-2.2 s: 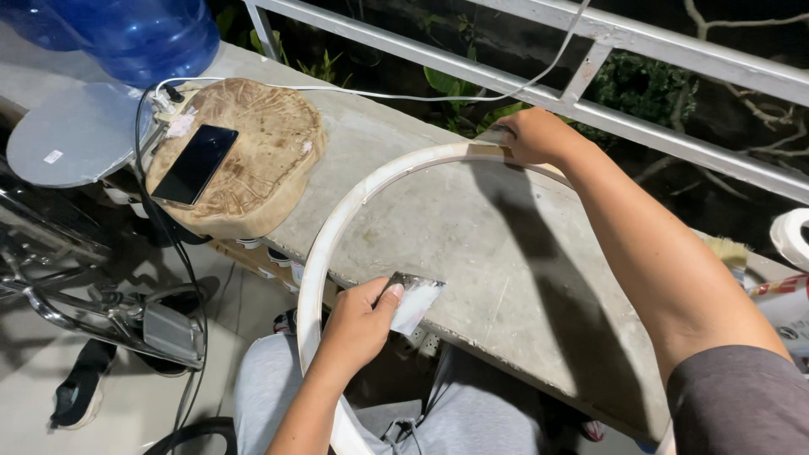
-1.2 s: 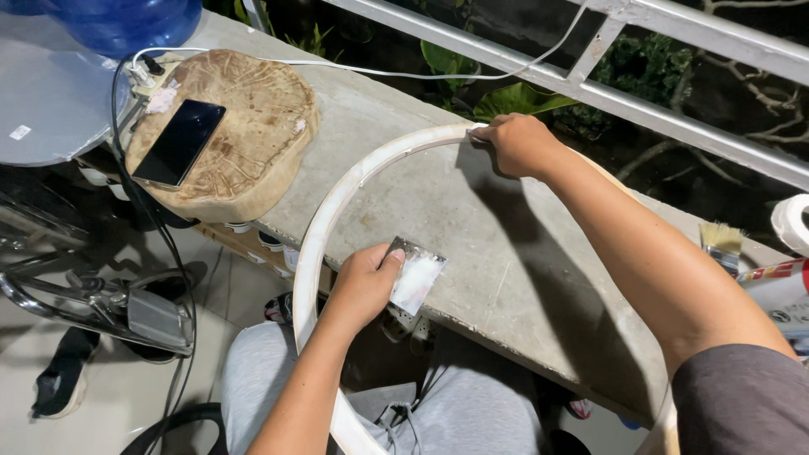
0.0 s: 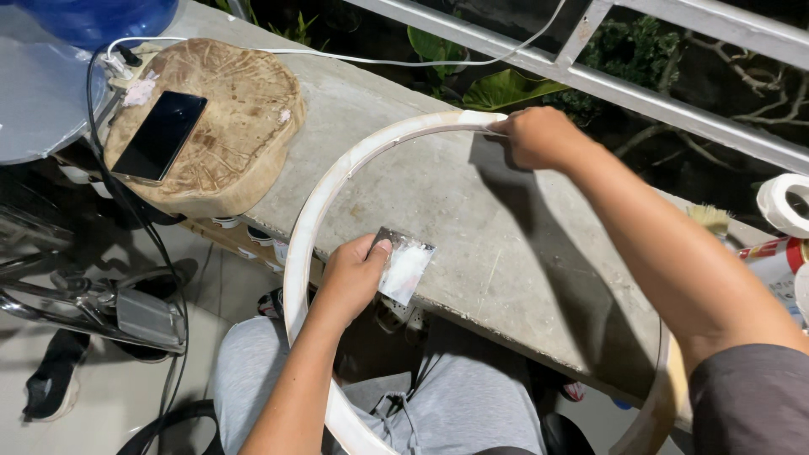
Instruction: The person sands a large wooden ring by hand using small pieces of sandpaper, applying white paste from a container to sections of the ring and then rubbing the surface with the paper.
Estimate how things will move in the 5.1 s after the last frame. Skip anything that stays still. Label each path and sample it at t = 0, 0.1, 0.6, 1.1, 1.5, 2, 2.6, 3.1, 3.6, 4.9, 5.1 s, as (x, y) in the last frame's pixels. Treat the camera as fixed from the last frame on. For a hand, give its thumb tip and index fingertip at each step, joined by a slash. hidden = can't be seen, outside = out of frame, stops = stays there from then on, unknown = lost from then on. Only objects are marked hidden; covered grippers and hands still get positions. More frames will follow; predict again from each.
metal scraper blade with white putty: (402, 265) (401, 265) (403, 265) (403, 267) (400, 266) (398, 262) (395, 262) (394, 263) (384, 269) (340, 311) (368, 308)
gray metal scraper blade: (498, 128) (519, 122) (533, 117) (565, 119) (546, 138) (502, 123) (484, 120) (433, 120) (362, 134) (408, 406) (418, 378)
left hand: (380, 246)/(389, 260) (379, 247)/(388, 258) (384, 244)/(372, 266) (383, 246)/(370, 268) (381, 245)/(367, 267) (382, 243)/(364, 265) (380, 242)/(359, 264) (378, 242)/(359, 265) (377, 249)/(357, 272) (317, 320)/(326, 299) (352, 319)/(351, 306)
right hand: (520, 147)/(499, 134) (533, 134)/(513, 123) (548, 135)/(552, 139) (585, 144)/(580, 145) (554, 119)/(552, 126) (509, 103)/(505, 108) (486, 107)/(483, 114) (433, 111)/(438, 114) (374, 145)/(378, 135) (451, 404)/(399, 407) (481, 374)/(416, 406)

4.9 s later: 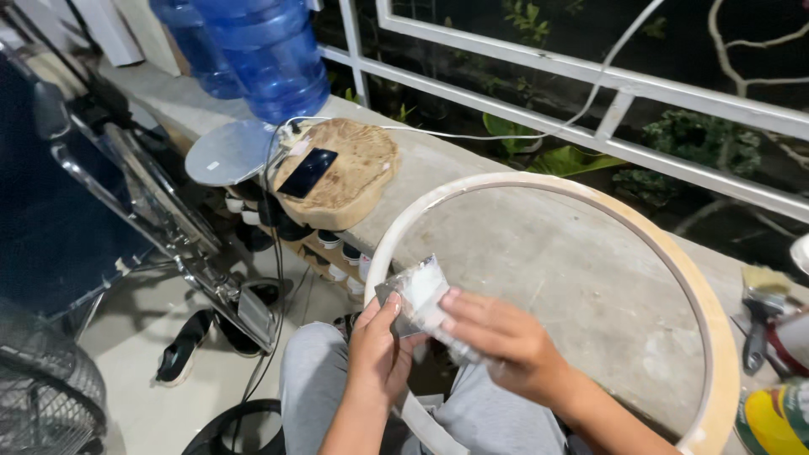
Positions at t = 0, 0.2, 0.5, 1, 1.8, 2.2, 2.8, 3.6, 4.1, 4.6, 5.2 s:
metal scraper blade with white putty: (412, 293) (433, 293) (413, 301) (363, 273) (338, 284) (333, 291) (367, 280) (346, 289) (355, 302) (353, 300) (349, 300)
gray metal scraper blade: (453, 331) (463, 331) (493, 298) (520, 187) (459, 193) (441, 208) (433, 236) (509, 198) (488, 189) (467, 194) (435, 210)
left hand: (396, 294)/(404, 284) (420, 298)/(420, 291) (388, 301)/(397, 287) (347, 279)/(348, 270) (321, 287)/(323, 283) (314, 296)/(318, 290) (340, 288)/(340, 284) (327, 294)/(336, 280) (338, 308)/(344, 297) (332, 303)/(336, 293) (329, 302)/(331, 293)
right hand: (482, 337)/(447, 328) (511, 342)/(458, 345) (528, 318)/(494, 286) (519, 191)/(518, 182) (457, 202)/(453, 197) (439, 217)/(435, 213) (432, 250)/(426, 244) (501, 206)/(504, 198) (481, 202)/(477, 196) (464, 206)/(462, 199) (435, 221)/(431, 222)

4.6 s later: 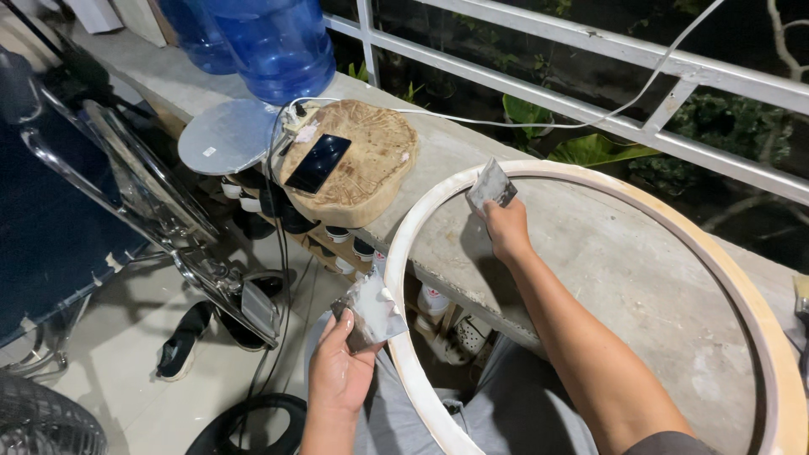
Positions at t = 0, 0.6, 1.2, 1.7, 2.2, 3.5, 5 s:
metal scraper blade with white putty: (372, 310) (369, 311) (364, 311) (374, 304) (450, 299) (603, 321) (500, 284)
gray metal scraper blade: (490, 188) (457, 207) (435, 248) (528, 242) (527, 307) (659, 350) (650, 180)
left hand: (349, 314)/(352, 302) (347, 314)/(349, 303) (345, 314)/(350, 299) (352, 309)/(349, 298) (425, 303)/(423, 291) (589, 297)/(600, 312) (491, 264)/(500, 272)
right hand: (488, 202)/(484, 193) (457, 219)/(452, 220) (438, 260)/(436, 269) (527, 252)/(524, 245) (539, 338)/(530, 306) (726, 385)/(665, 349) (676, 179)/(650, 172)

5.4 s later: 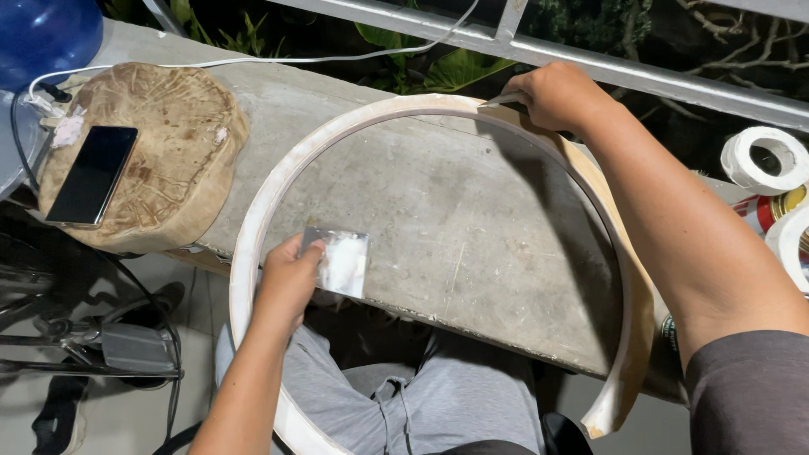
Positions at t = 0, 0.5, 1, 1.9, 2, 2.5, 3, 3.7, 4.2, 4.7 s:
metal scraper blade with white putty: (336, 262) (296, 253) (306, 255) (300, 254) (299, 254) (299, 251) (326, 243) (499, 256) (560, 227) (554, 226)
gray metal scraper blade: (504, 99) (497, 103) (495, 108) (526, 121) (531, 124) (559, 140) (591, 171) (670, 229) (627, 264) (672, 230)
large open wooden ring: (392, 106) (395, 105) (395, 105) (397, 106) (398, 106) (411, 106) (453, 107) (506, 130) stops
left hand: (320, 243)/(331, 243) (282, 238)/(287, 234) (288, 237)/(298, 234) (284, 237)/(289, 231) (283, 237)/(288, 232) (283, 236)/(289, 226) (305, 234)/(295, 218) (492, 243)/(487, 226) (545, 222)/(547, 207) (531, 201)/(542, 193)
right hand: (528, 93)/(506, 91) (520, 110)/(490, 102) (535, 105)/(487, 108) (565, 118)/(516, 122) (573, 120)/(522, 124) (601, 143)/(548, 141) (626, 182)/(584, 168) (708, 246)/(653, 224) (654, 312)/(615, 258) (725, 265)/(670, 218)

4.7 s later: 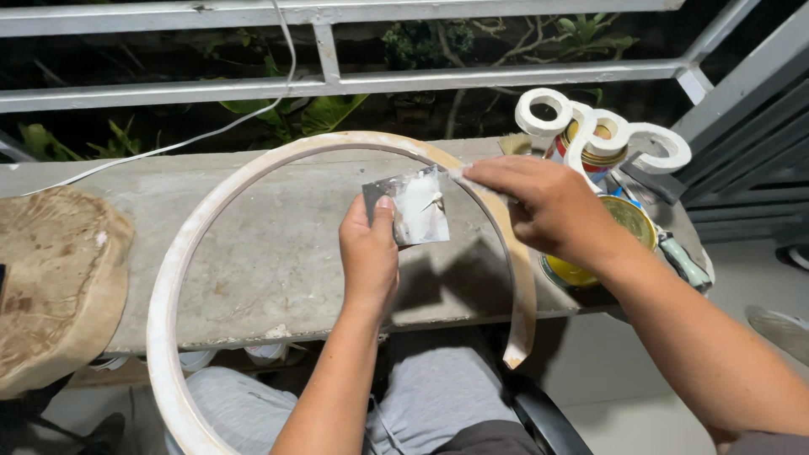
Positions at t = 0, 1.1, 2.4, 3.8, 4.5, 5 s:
metal scraper blade with white putty: (408, 210) (448, 284) (395, 259) (394, 264) (390, 261) (389, 257)
gray metal scraper blade: (470, 181) (506, 283) (417, 160) (398, 152) (433, 176) (465, 202)
left hand: (381, 197)/(389, 188) (431, 274)/(432, 260) (377, 245)/(383, 235) (375, 249)/(380, 240) (373, 246)/(377, 235) (372, 245)/(376, 236)
right hand: (515, 192)/(462, 172) (512, 307)/(507, 279) (442, 156)/(413, 157) (429, 147)/(398, 152) (468, 173)/(435, 173) (502, 207)/(468, 202)

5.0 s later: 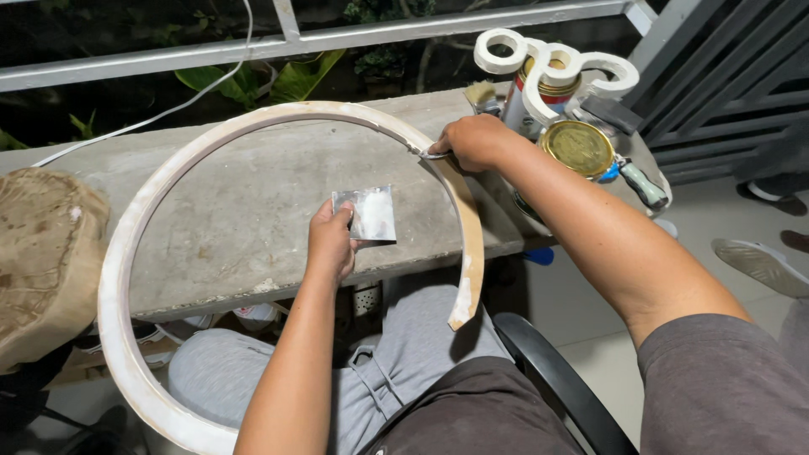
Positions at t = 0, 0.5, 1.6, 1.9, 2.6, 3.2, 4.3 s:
metal scraper blade with white putty: (365, 214) (363, 215) (395, 212) (381, 223) (350, 230) (352, 229) (354, 238)
gray metal scraper blade: (434, 153) (457, 191) (431, 231) (439, 213) (392, 113) (424, 140) (405, 244)
left hand: (347, 203)/(351, 195) (346, 204)/(349, 196) (378, 210)/(381, 202) (357, 216)/(362, 208) (328, 225)/(331, 215) (332, 225)/(334, 217) (330, 240)/(335, 227)
right hand: (469, 154)/(436, 154) (489, 195)/(462, 194) (434, 252)/(411, 231) (458, 224)/(428, 210) (399, 100)/(369, 95) (413, 132)/(403, 131) (426, 259)/(391, 259)

